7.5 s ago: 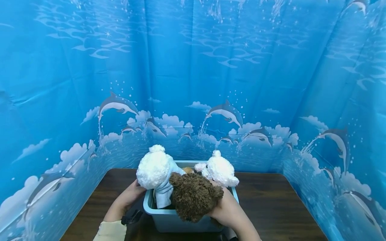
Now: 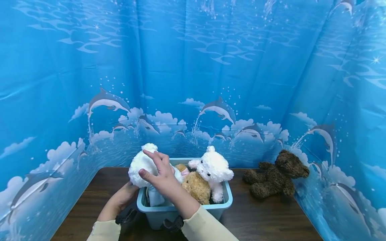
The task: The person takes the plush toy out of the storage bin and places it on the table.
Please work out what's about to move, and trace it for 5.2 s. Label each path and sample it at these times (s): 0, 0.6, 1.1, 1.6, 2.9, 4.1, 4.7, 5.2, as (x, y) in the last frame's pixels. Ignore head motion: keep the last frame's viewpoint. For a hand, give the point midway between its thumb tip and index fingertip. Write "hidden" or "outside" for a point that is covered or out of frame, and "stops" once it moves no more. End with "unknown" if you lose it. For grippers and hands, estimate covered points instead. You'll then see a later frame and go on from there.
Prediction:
white teddy bear in blue hoodie: (148, 171) (151, 173) (151, 173) (151, 174) (167, 166) (194, 170) (244, 176) (286, 183)
right hand: (137, 159) (137, 175) (145, 177) (142, 178) (166, 157) (199, 164) (264, 170) (308, 177)

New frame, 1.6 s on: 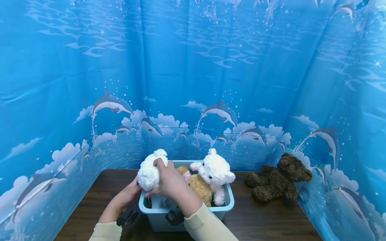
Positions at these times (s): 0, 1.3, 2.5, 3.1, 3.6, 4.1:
white teddy bear in blue hoodie: (153, 175) (169, 167) (196, 172) (246, 177) (288, 185) (306, 192)
right hand: (144, 180) (168, 158) (201, 165) (265, 171) (309, 179) (330, 187)

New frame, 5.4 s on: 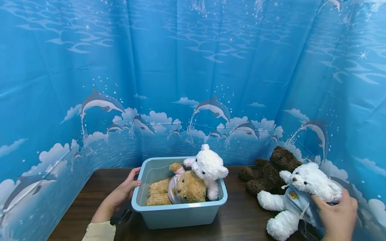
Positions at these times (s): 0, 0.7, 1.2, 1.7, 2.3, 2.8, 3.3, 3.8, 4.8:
white teddy bear in blue hoodie: (300, 197) (299, 203) (299, 205) stops
small white teddy bear: (209, 168) (209, 168) (209, 168) (209, 168) (209, 168) (209, 168) (209, 168) (206, 168) (198, 170)
right hand: (323, 194) (324, 198) (322, 196) (320, 191) (314, 180) (258, 157) (209, 158) (203, 161) (196, 171)

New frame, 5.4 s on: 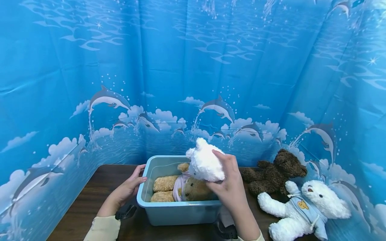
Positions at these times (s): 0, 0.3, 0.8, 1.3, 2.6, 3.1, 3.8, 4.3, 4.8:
small white teddy bear: (205, 162) (211, 159) (242, 159) (274, 154) (248, 170) (248, 176) (250, 177) (249, 177) (254, 174)
right hand: (205, 167) (211, 166) (244, 167) (275, 164) (253, 163) (255, 170) (261, 172) (261, 173) (259, 170)

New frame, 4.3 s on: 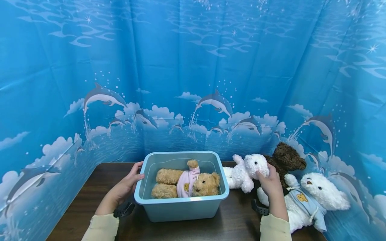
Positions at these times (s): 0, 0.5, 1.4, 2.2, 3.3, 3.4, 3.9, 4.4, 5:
tan teddy bear in pink shirt: (186, 183) (186, 183) (186, 183) (185, 183) (185, 179) (187, 177) (198, 164) (233, 154) (286, 183)
right hand: (259, 168) (257, 165) (198, 176) (193, 184) (190, 168) (190, 166) (206, 143) (256, 137) (320, 165)

